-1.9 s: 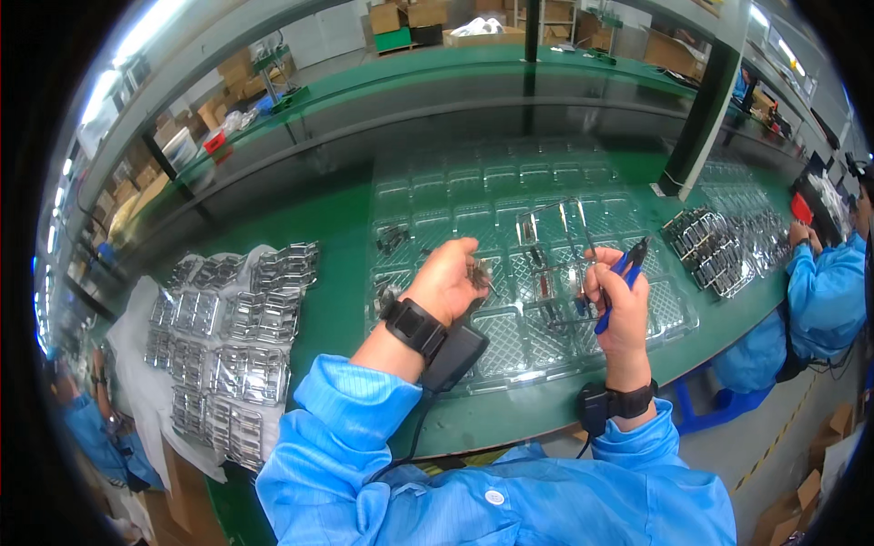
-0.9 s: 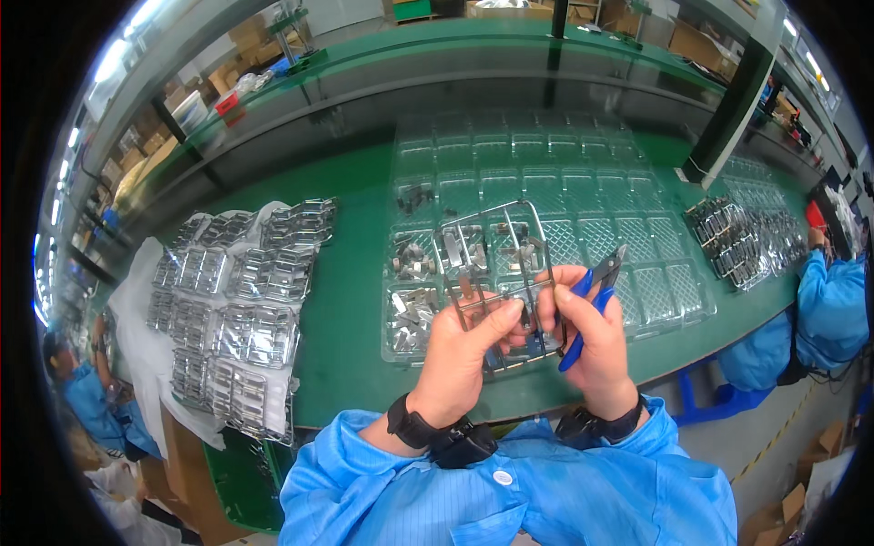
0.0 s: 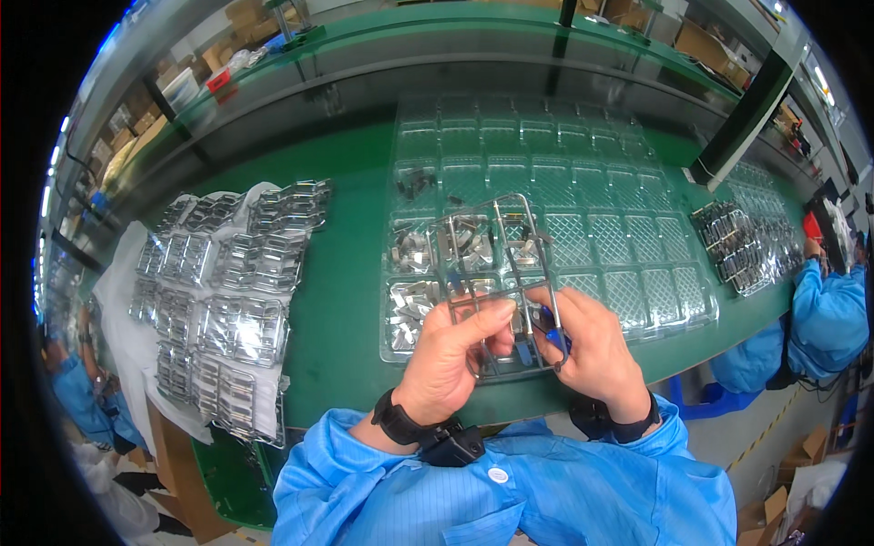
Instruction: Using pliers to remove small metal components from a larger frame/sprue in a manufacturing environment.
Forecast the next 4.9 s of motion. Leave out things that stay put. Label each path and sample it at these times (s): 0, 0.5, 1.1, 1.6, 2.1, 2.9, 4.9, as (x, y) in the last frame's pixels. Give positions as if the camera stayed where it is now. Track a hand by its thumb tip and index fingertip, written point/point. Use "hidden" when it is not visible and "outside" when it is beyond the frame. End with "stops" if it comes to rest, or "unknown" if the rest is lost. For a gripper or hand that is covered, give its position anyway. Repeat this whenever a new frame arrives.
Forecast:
blue-handled cutting pliers: (549, 324) (553, 326) (588, 305) (591, 286) (563, 339) (564, 342) (652, 353)
chrome sprue frame: (500, 287) (503, 290) (508, 288) (507, 262) (507, 282) (510, 287) (542, 335)
left hand: (506, 307)/(508, 305) (507, 309)/(511, 308) (505, 301)/(512, 312) (531, 314)/(536, 315) (513, 309)/(513, 309) (515, 313)/(515, 312) (477, 282)/(488, 294)
right hand: (534, 336)/(536, 294) (551, 334)/(542, 300) (558, 319)/(555, 303) (563, 290)/(564, 283) (547, 344)/(550, 310) (554, 347)/(549, 313) (617, 370)/(602, 319)

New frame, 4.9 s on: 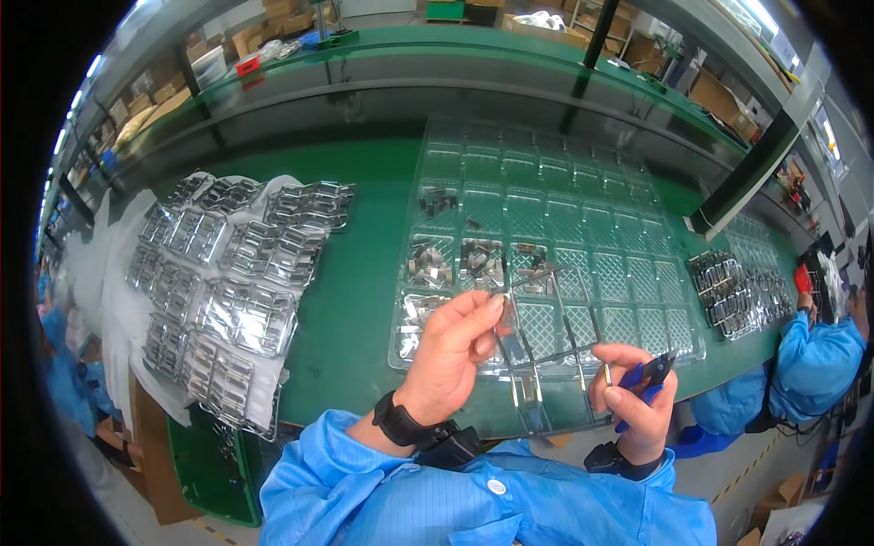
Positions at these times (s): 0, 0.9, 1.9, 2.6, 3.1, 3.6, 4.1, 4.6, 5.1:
blue-handled cutting pliers: (646, 378) (558, 354) hidden (610, 301) (612, 293) (615, 297) (615, 294) (618, 292) (593, 343)
chrome sprue frame: (549, 355) (564, 383) (567, 343) (553, 324) (551, 323) (559, 323) (557, 325) (564, 324) (543, 341)
left hand: (494, 301)/(503, 313) (520, 325)/(532, 318) (530, 300)/(533, 308) (519, 286)/(523, 301) (536, 289)/(533, 318) (537, 306)/(523, 324) (536, 309)/(525, 326) (536, 309)/(527, 329) (502, 312)/(501, 327)
right hand: (614, 391)/(603, 346) (541, 359)/(547, 321) (579, 336)/(582, 313) (579, 314)/(579, 293) (581, 306)/(583, 283) (586, 308)/(585, 287) (586, 299)/(582, 283) (593, 295)/(590, 281) (575, 338)/(582, 310)

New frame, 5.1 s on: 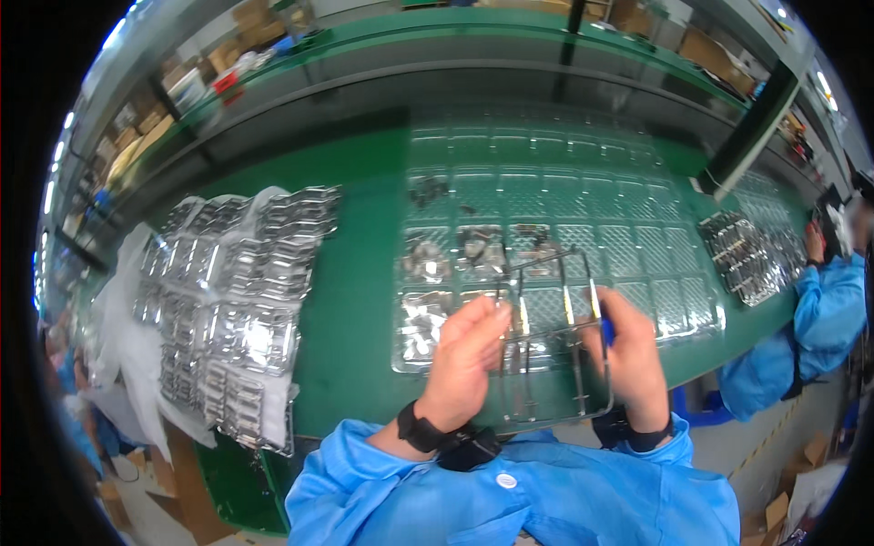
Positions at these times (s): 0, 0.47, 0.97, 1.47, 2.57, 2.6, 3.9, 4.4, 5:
blue-handled cutting pliers: (606, 329) (567, 358) (569, 359) (652, 307) (633, 291) (634, 291) (567, 351) (569, 355) (569, 358)
chrome sprue frame: (552, 334) (569, 350) (570, 351) (551, 348) (568, 308) (569, 308) (566, 301) (568, 304) (566, 308)
left hand: (505, 307)/(505, 323) (524, 320)/(523, 340) (526, 319)/(523, 339) (512, 317)/(516, 327) (512, 297)/(537, 327) (518, 304)/(536, 330) (522, 313)/(526, 339) stops
right hand: (587, 325)/(592, 294) (549, 364)/(552, 322) (551, 365)/(551, 323) (629, 307)/(622, 287) (604, 293)/(599, 280) (604, 291)/(600, 278) (553, 359)/(556, 318) (559, 359)/(558, 312) (559, 364)/(559, 315)

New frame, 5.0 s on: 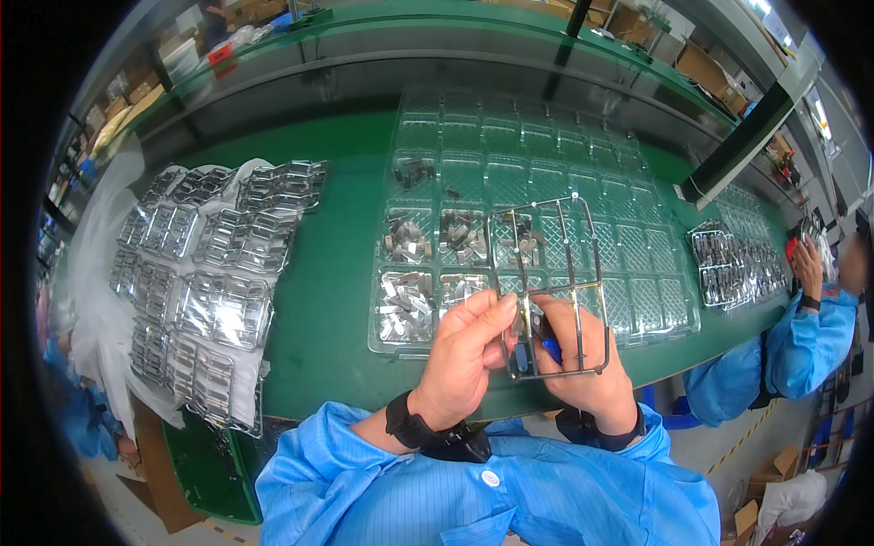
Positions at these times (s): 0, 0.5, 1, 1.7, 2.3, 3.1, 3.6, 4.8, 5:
blue-handled cutting pliers: (548, 343) (543, 334) (626, 282) (636, 307) (644, 313) (563, 347) (572, 352) (600, 253) (588, 261)
chrome sprue frame: (549, 288) (539, 323) (545, 279) (559, 290) (565, 275) (564, 268) (556, 258) (542, 240) (520, 216)
left hand: (507, 296)/(510, 323) (505, 301)/(506, 318) (522, 271)/(528, 292) (512, 286)/(537, 296) (530, 305)/(531, 321) (524, 295)/(528, 313) (518, 296)/(522, 313) (497, 259)/(524, 286) (491, 250)/(516, 285)
right hand: (536, 348)/(539, 298) (552, 337)/(543, 297) (600, 275)/(593, 250) (612, 307)/(604, 269) (616, 308)/(617, 282) (552, 347)/(554, 307) (562, 355)/(564, 311) (573, 255)/(567, 235) (572, 260)/(567, 232)

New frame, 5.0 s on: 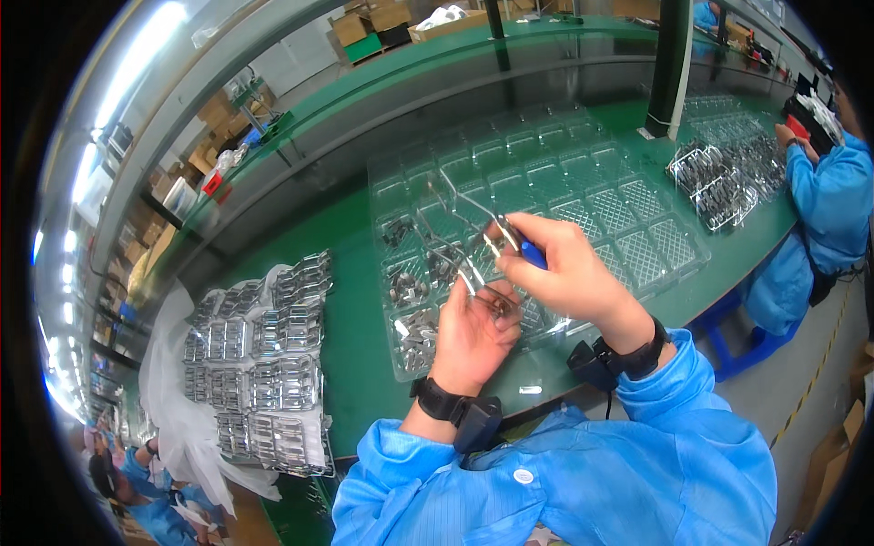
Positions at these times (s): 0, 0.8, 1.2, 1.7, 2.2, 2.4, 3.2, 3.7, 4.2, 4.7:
blue-handled cutting pliers: (529, 251) (692, 293) (722, 315) (716, 325) (696, 336) (563, 375) (459, 384) (462, 389) (462, 401) (453, 384)
chrome sprue frame: (464, 239) (636, 260) (681, 273) (680, 283) (641, 300) (478, 334) hidden hidden hidden hidden
left hand: (463, 273)/(491, 293) (527, 394)/(521, 385) (512, 396)/(513, 389) (512, 298)/(511, 294) (496, 325)/(496, 289) (464, 409)/(467, 382) (312, 526)/(299, 539) (251, 407)/(242, 394) (311, 473)/(267, 460) (301, 465)/(278, 455)
right hand: (510, 257)/(501, 235) (670, 287)/(661, 262) (706, 301)/(700, 279) (702, 310)/(694, 289) (671, 333)/(665, 306) (527, 395)/(516, 362) (448, 404)/(430, 352) (447, 407)/(442, 368) (448, 418)/(441, 379) (441, 399)/(433, 365)

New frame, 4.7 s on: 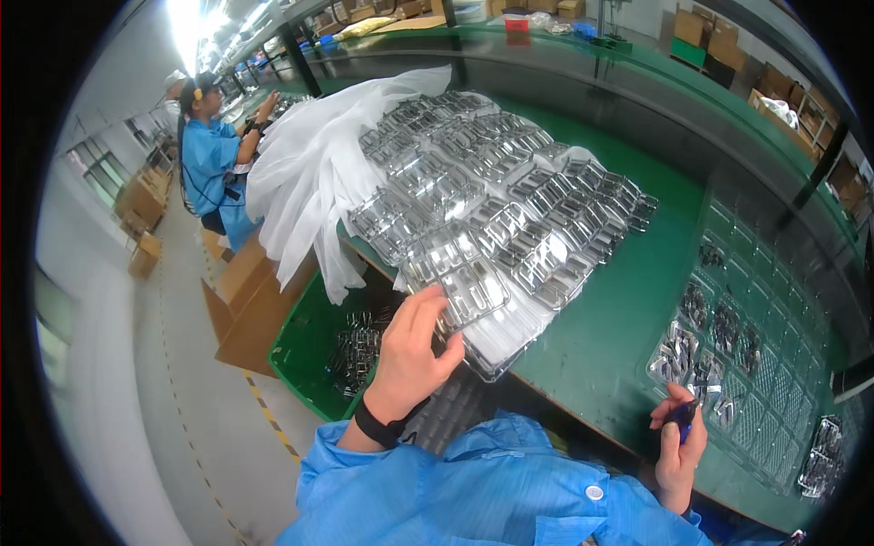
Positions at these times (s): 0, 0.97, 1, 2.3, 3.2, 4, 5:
blue-handled cutting pliers: (681, 419) (745, 414) (752, 419) (774, 407) (729, 415) (729, 419) (750, 426)
chrome sprue frame with parts: (455, 276) (693, 407) (702, 410) (738, 410) (750, 431) (744, 433) (753, 399)
left hand: (453, 333)/(446, 303) (674, 360)/(672, 357) (685, 365)/(684, 360) (735, 355)/(736, 359) (742, 372)/(737, 380) (740, 373)/(736, 383) (736, 369)/(731, 377)
right hand: (668, 422)/(675, 386) (712, 421)/(720, 399) (720, 424)/(728, 404) (755, 409)/(759, 392) (712, 422)/(741, 381) (718, 428)/(736, 399) (740, 416)/(755, 395)

